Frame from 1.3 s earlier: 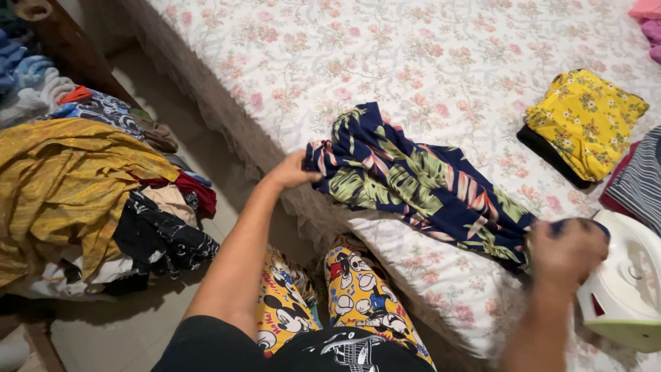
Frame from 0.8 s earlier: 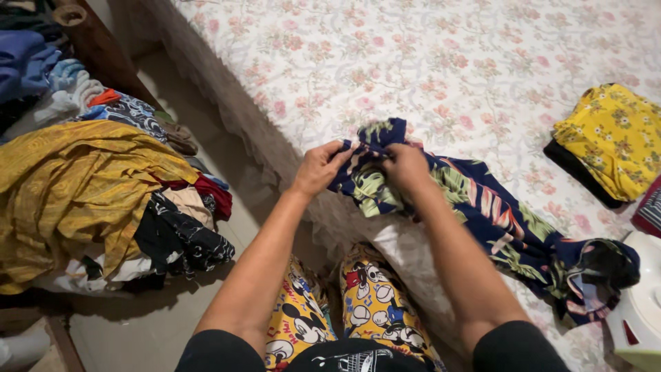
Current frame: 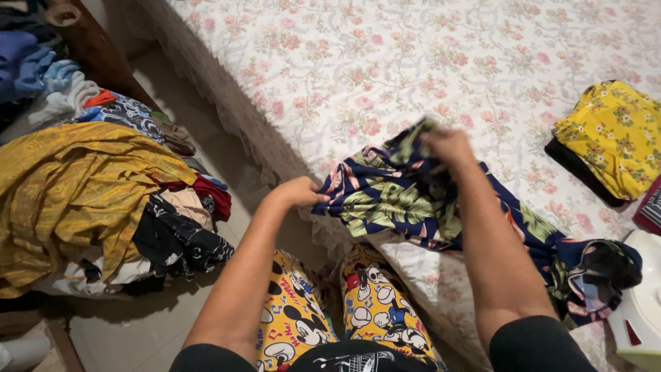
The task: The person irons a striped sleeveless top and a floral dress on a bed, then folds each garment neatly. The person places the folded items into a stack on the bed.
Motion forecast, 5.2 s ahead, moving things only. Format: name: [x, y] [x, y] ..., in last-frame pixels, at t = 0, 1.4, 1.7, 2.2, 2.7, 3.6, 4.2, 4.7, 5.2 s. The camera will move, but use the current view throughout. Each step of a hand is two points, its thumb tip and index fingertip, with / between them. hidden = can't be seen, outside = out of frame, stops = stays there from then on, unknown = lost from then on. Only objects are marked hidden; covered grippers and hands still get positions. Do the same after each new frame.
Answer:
navy leaf-print floral dress: [444, 207] [459, 208] [461, 214] [457, 203] [456, 212] [428, 160] [437, 158] [420, 176] [417, 175]
left hand: [328, 197]/[314, 198] [335, 136]/[332, 123] [333, 136]/[328, 121] [328, 127]/[327, 113] [319, 93]/[327, 83] [329, 129]/[326, 137] [385, 151]/[383, 148] [418, 236]/[412, 235] [497, 309]/[497, 302]
right hand: [435, 126]/[437, 133] [457, 249]/[449, 248] [493, 261]/[482, 256] [551, 256]/[544, 247] outside/[656, 259] [528, 296]/[515, 299] [564, 292]/[560, 301] [547, 239]/[554, 245] [538, 227]/[548, 217]

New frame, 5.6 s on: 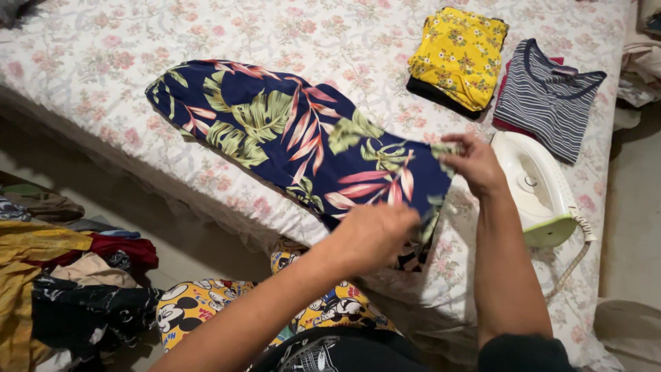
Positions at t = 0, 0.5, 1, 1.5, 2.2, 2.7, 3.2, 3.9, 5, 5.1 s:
navy leaf-print floral dress: [310, 145] [316, 155] [340, 157] [341, 159] [345, 174] [361, 88] [344, 158] [346, 166] [311, 173] [321, 167]
white and green clothes iron: [533, 188] [533, 188] [533, 188] [533, 188] [533, 188] [533, 188] [533, 188] [530, 193] [307, 135] [339, 150]
left hand: [396, 241]/[402, 231] [410, 262]/[410, 256] [464, 268]/[460, 256] [445, 261]/[429, 258] [259, 164]/[258, 164] [204, 15]/[198, 22] [242, 152]/[228, 151] [308, 191]/[308, 189] [295, 188]/[300, 204] [295, 189]/[300, 204]
right hand: [442, 161]/[443, 145] [435, 178]/[444, 175] [484, 162]/[497, 158] [476, 176]/[495, 174] [471, 257]/[469, 256] [536, 117]/[528, 110] [469, 217]/[485, 217] [544, 172]/[560, 165] [319, 110]/[327, 90] [359, 125]/[368, 106]

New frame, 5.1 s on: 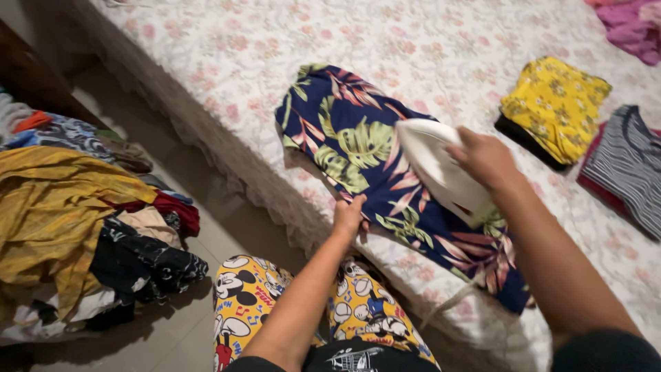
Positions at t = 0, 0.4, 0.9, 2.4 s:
navy leaf-print floral dress: [398, 181] [409, 183] [410, 169] [415, 167]
white and green clothes iron: [446, 170] [544, 266] [440, 246] [525, 265]
left hand: [363, 196]/[365, 211] [363, 195]/[363, 212] [360, 193]/[360, 217] [481, 239]/[486, 253]
right hand: [449, 150]/[460, 134] [550, 246]/[557, 224] [429, 230]/[433, 201] [506, 247]/[493, 237]

